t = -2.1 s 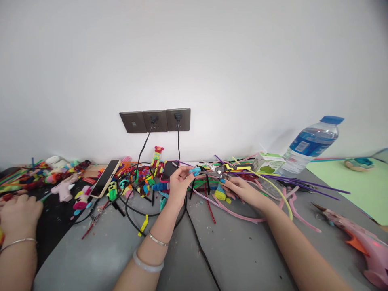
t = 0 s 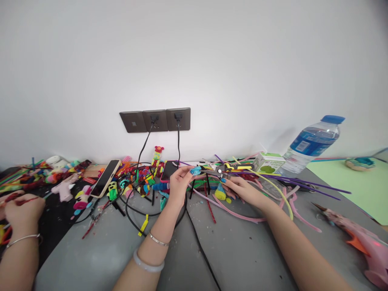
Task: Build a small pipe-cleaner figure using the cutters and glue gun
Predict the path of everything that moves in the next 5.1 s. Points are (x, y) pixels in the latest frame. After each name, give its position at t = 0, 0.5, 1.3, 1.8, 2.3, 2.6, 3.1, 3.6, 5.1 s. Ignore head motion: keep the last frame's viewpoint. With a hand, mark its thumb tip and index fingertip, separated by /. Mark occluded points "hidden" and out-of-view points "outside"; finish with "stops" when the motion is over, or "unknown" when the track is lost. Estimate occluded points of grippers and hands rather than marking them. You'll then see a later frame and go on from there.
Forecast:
small blue and black pipe-cleaner figure: (196, 171) (196, 170) (196, 171) (196, 171) (197, 170) (197, 168) (196, 169) (196, 171) (211, 183)
yellow and black cutters: (226, 170) (226, 170) (226, 170) (226, 170) (226, 170) (226, 170) (226, 170) (231, 171) (246, 162)
left hand: (194, 171)/(193, 168) (194, 171)/(193, 168) (194, 171)/(193, 169) (195, 170)/(193, 168) (195, 171)/(193, 168) (198, 175)/(194, 165) (196, 173)/(194, 164) (195, 172)/(194, 165) (208, 183)/(210, 184)
right hand: (220, 180)/(230, 193) (221, 180)/(230, 194) (220, 180)/(230, 193) (221, 179)/(230, 193) (221, 179)/(231, 194) (221, 178)/(231, 192) (223, 177)/(230, 190) (225, 178)/(236, 187) (237, 173)/(232, 165)

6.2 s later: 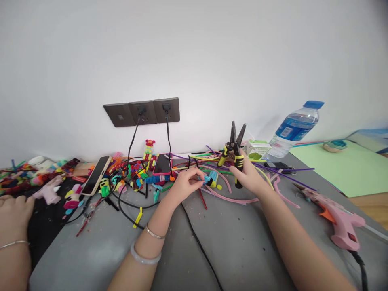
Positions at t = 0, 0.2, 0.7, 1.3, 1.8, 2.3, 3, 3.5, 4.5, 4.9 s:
small blue and black pipe-cleaner figure: (207, 179) (207, 180) (206, 176) (204, 174) (202, 173) stops
yellow and black cutters: (235, 150) (233, 153) (222, 168) (222, 165) stops
left hand: (204, 184)/(203, 182) (203, 183)/(203, 181) (203, 182)/(203, 180) (201, 179)/(200, 178) (202, 180)/(201, 179) (202, 180)/(200, 180) (203, 181)/(202, 180) (199, 177)/(201, 172) (203, 180)/(203, 177) (203, 179)/(204, 176)
right hand: (230, 166)/(226, 148) (232, 165)/(228, 146) (216, 172)/(218, 160) (209, 176)/(203, 170) (206, 174)/(202, 169) (206, 174)/(202, 169) (209, 175)/(203, 170) (208, 175)/(202, 167) (207, 176)/(204, 170) (208, 177)/(205, 170)

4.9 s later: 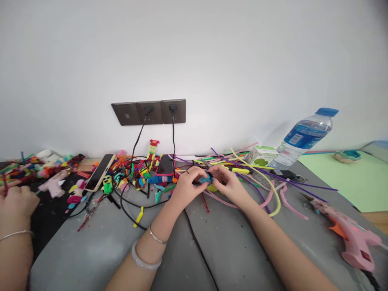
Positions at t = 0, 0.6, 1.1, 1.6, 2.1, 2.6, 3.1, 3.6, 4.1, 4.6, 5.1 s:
small blue and black pipe-cleaner figure: (205, 179) (205, 178) (204, 178) (203, 175) (203, 174) stops
left hand: (206, 182)/(207, 179) (205, 181)/(207, 179) (205, 180)/(207, 178) (203, 179)/(206, 174) (203, 179)/(204, 172) (201, 180)/(205, 172) (203, 179)/(205, 171) (201, 177)/(202, 171) (200, 178)/(203, 171) (200, 174)/(201, 168) (199, 176)/(204, 172)
right hand: (212, 181)/(209, 173) (210, 178)/(208, 173) (211, 178)/(209, 173) (209, 177)/(208, 171) (209, 177)/(207, 169) (210, 175)/(207, 171) (210, 175)/(208, 171) (210, 174)/(208, 168) (210, 176)/(209, 171) (221, 165)/(215, 164) (210, 174)/(208, 169)

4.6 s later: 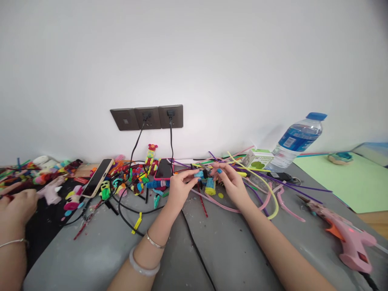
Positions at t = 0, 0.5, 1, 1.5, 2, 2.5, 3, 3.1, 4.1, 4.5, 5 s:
small blue and black pipe-cleaner figure: (200, 174) (202, 175) (203, 177) (203, 176) (203, 176) (204, 177) (203, 179) (200, 176) (207, 182) (209, 185) (213, 187)
left hand: (199, 178)/(199, 171) (197, 180)/(202, 176) (201, 183)/(204, 175) (200, 181)/(203, 175) (201, 181)/(202, 175) (204, 183)/(204, 177) (203, 182)/(202, 176) (200, 179)/(198, 173) (205, 186)/(205, 180) (209, 189)/(208, 184) (211, 193)/(211, 186)
right hand: (218, 169)/(213, 168) (208, 178)/(206, 172) (208, 177)/(206, 174) (209, 178)/(207, 173) (210, 178)/(207, 172) (211, 177)/(207, 172) (215, 176)/(210, 163) (219, 173)/(218, 154) (226, 171)/(219, 166) (228, 171)/(222, 168) (233, 166)/(223, 159)

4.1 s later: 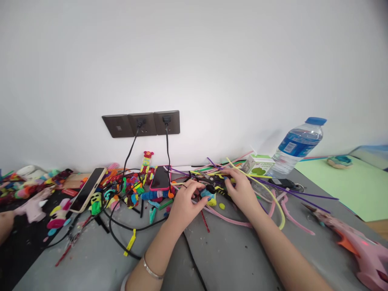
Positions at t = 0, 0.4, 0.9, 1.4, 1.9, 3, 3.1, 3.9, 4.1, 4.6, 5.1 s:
small blue and black pipe-cleaner figure: (207, 192) (210, 196) (214, 198) (207, 192) (208, 195) (209, 195) (209, 195) (208, 194) (209, 192) (206, 189) (204, 187)
left hand: (205, 197)/(206, 190) (209, 201)/(208, 195) (212, 205)/(212, 198) (202, 197)/(206, 189) (200, 199)/(208, 191) (202, 198)/(210, 192) (203, 198)/(211, 192) (202, 197)/(209, 190) (205, 196)/(210, 190) (203, 194)/(206, 186) (201, 193)/(203, 183)
right hand: (227, 179)/(219, 174) (229, 179)/(222, 176) (234, 175)/(223, 167) (220, 184)/(212, 177) (217, 184)/(213, 186) (218, 186)/(213, 189) (218, 186)/(213, 189) (217, 188)/(212, 191) (217, 187)/(212, 189) (217, 186)/(213, 185) (216, 186)/(212, 184)

